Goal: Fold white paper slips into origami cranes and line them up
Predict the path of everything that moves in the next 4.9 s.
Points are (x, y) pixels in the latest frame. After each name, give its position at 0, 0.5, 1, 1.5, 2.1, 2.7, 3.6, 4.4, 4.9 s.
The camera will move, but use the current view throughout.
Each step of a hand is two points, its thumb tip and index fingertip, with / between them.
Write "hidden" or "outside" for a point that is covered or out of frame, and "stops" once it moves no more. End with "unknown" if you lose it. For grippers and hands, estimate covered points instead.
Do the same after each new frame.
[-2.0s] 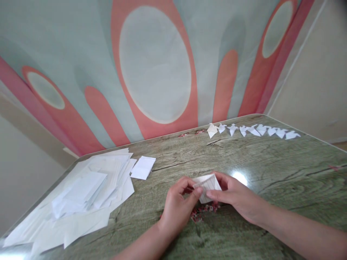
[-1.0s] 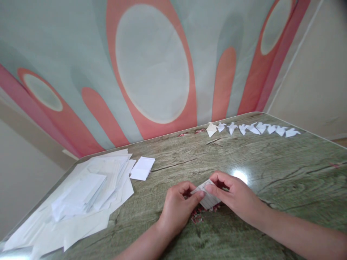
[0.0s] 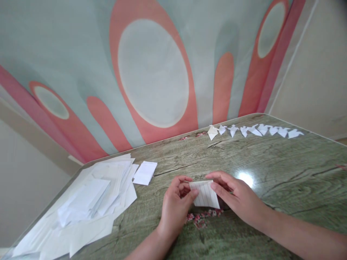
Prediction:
white lined origami paper: (204, 194) (199, 185) (202, 192) (197, 188) (200, 186) (202, 196) (204, 192) (199, 190) (199, 197)
left hand: (199, 190)/(192, 182) (194, 190)/(186, 179) (200, 196)/(196, 182) (189, 193)/(190, 175) (192, 192)/(187, 173) (191, 198)/(197, 177) (196, 196)/(199, 190) (190, 188)/(194, 190) (194, 192)/(197, 197)
right hand: (211, 184)/(207, 181) (212, 187)/(212, 182) (213, 184)/(212, 187) (221, 187)/(213, 177) (210, 198)/(205, 189) (212, 198)/(210, 201) (214, 192)/(209, 189) (216, 188)/(203, 187) (210, 203)/(206, 203)

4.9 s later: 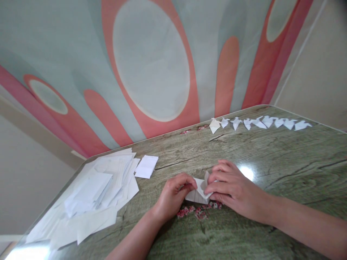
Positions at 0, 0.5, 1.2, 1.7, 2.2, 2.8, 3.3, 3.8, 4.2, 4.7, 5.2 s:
white lined origami paper: (200, 190) (201, 179) (201, 178) (203, 183) (203, 184) (208, 193) (208, 191) (207, 188) (204, 182) (204, 181) (208, 188)
left hand: (195, 186)/(198, 190) (204, 195)/(208, 195) (196, 187)/(198, 190) (206, 191)/(210, 188) (204, 190)/(208, 187) (207, 190)/(211, 192) (207, 192)/(211, 194) (204, 189)/(208, 191) (200, 189)/(204, 190) (201, 190)/(201, 180) (204, 193)/(202, 194)
right hand: (211, 196)/(207, 197) (210, 190)/(212, 195) (213, 184)/(208, 179) (212, 187)/(206, 177) (211, 186)/(213, 189) (211, 187)/(212, 190) (210, 187)/(209, 191) (213, 182)/(213, 189) (212, 188)/(214, 192) (213, 184)/(212, 187) (214, 184)/(213, 186)

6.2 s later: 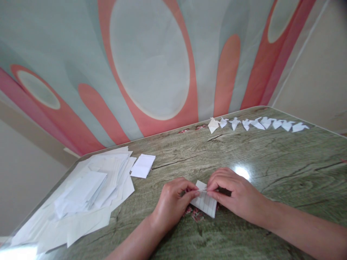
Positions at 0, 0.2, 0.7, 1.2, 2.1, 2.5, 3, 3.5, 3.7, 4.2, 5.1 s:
white lined origami paper: (205, 199) (206, 201) (205, 204) (202, 196) (202, 188) (204, 196) (206, 195) (203, 196) (203, 195) (202, 191) (204, 196)
left hand: (198, 193)/(199, 195) (203, 195)/(203, 195) (201, 195)/(202, 198) (197, 191)/(197, 195) (199, 192)/(193, 182) (194, 182)/(194, 179) (196, 191)/(198, 187) (193, 190)/(196, 178) (195, 191)/(195, 190) (193, 189)/(192, 190) (199, 197)/(204, 193)
right hand: (208, 192)/(213, 196) (208, 192)/(214, 197) (207, 194)/(211, 197) (208, 191)/(214, 194) (210, 187)/(206, 185) (209, 196)/(201, 186) (212, 186)/(205, 178) (213, 193)/(210, 195) (214, 192)/(209, 195) (212, 189)/(210, 190) (212, 198)/(207, 192)

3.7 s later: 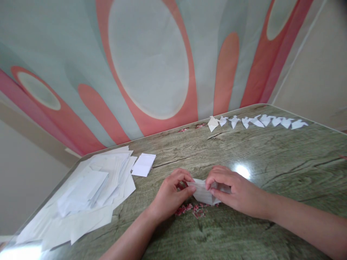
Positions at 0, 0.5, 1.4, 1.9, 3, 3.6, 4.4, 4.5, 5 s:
white lined origami paper: (203, 192) (202, 189) (204, 193) (205, 192) (205, 191) (204, 184) (208, 191) (209, 192) (206, 192)
left hand: (195, 188)/(195, 187) (193, 187)/(192, 187) (199, 195)/(204, 190) (199, 192)/(201, 186) (193, 187)/(194, 177) (197, 186)/(197, 186) (203, 189)/(197, 188) (204, 191)/(198, 185) (198, 186)/(199, 179)
right hand: (213, 189)/(209, 193) (212, 187)/(209, 187) (212, 195)/(206, 189) (214, 189)/(213, 191) (213, 188)/(207, 185) (213, 181)/(208, 179) (208, 184)/(210, 190) (208, 184)/(208, 188) (211, 185)/(207, 184)

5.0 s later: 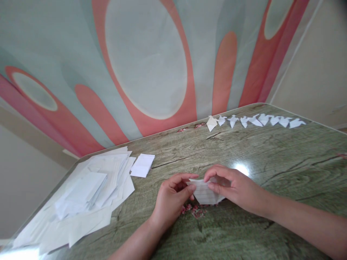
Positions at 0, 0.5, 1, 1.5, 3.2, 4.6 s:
white lined origami paper: (205, 192) (205, 192) (205, 191) (208, 194) (209, 219) (203, 215)
left hand: (197, 187)/(198, 180) (198, 189)/(200, 183) (195, 189)/(201, 183) (195, 189)/(202, 185) (193, 177)/(206, 200) (205, 199)/(203, 184)
right hand: (210, 185)/(206, 184) (212, 190)/(206, 187) (212, 193)/(202, 183) (211, 189)/(204, 185) (207, 184)/(211, 193) (207, 185)/(209, 188)

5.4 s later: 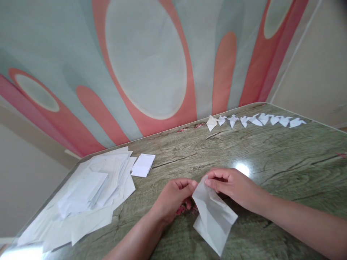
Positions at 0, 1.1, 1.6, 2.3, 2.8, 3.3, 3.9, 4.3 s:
white lined origami paper: (213, 214) (204, 171) (204, 170) (204, 172) (205, 173) (207, 171) stops
left hand: (199, 181)/(199, 195) (196, 184)/(194, 181) outside (205, 200)/(206, 184) (199, 191)/(201, 192) (198, 190)/(198, 192) (195, 191)/(195, 193) (197, 190)/(196, 193)
right hand: (205, 182)/(204, 188) (206, 189)/(200, 186) (212, 181)/(206, 183) (211, 185)/(208, 187) (214, 183)/(213, 186) (210, 186)/(212, 190) (208, 183)/(212, 188) (206, 182)/(213, 188)

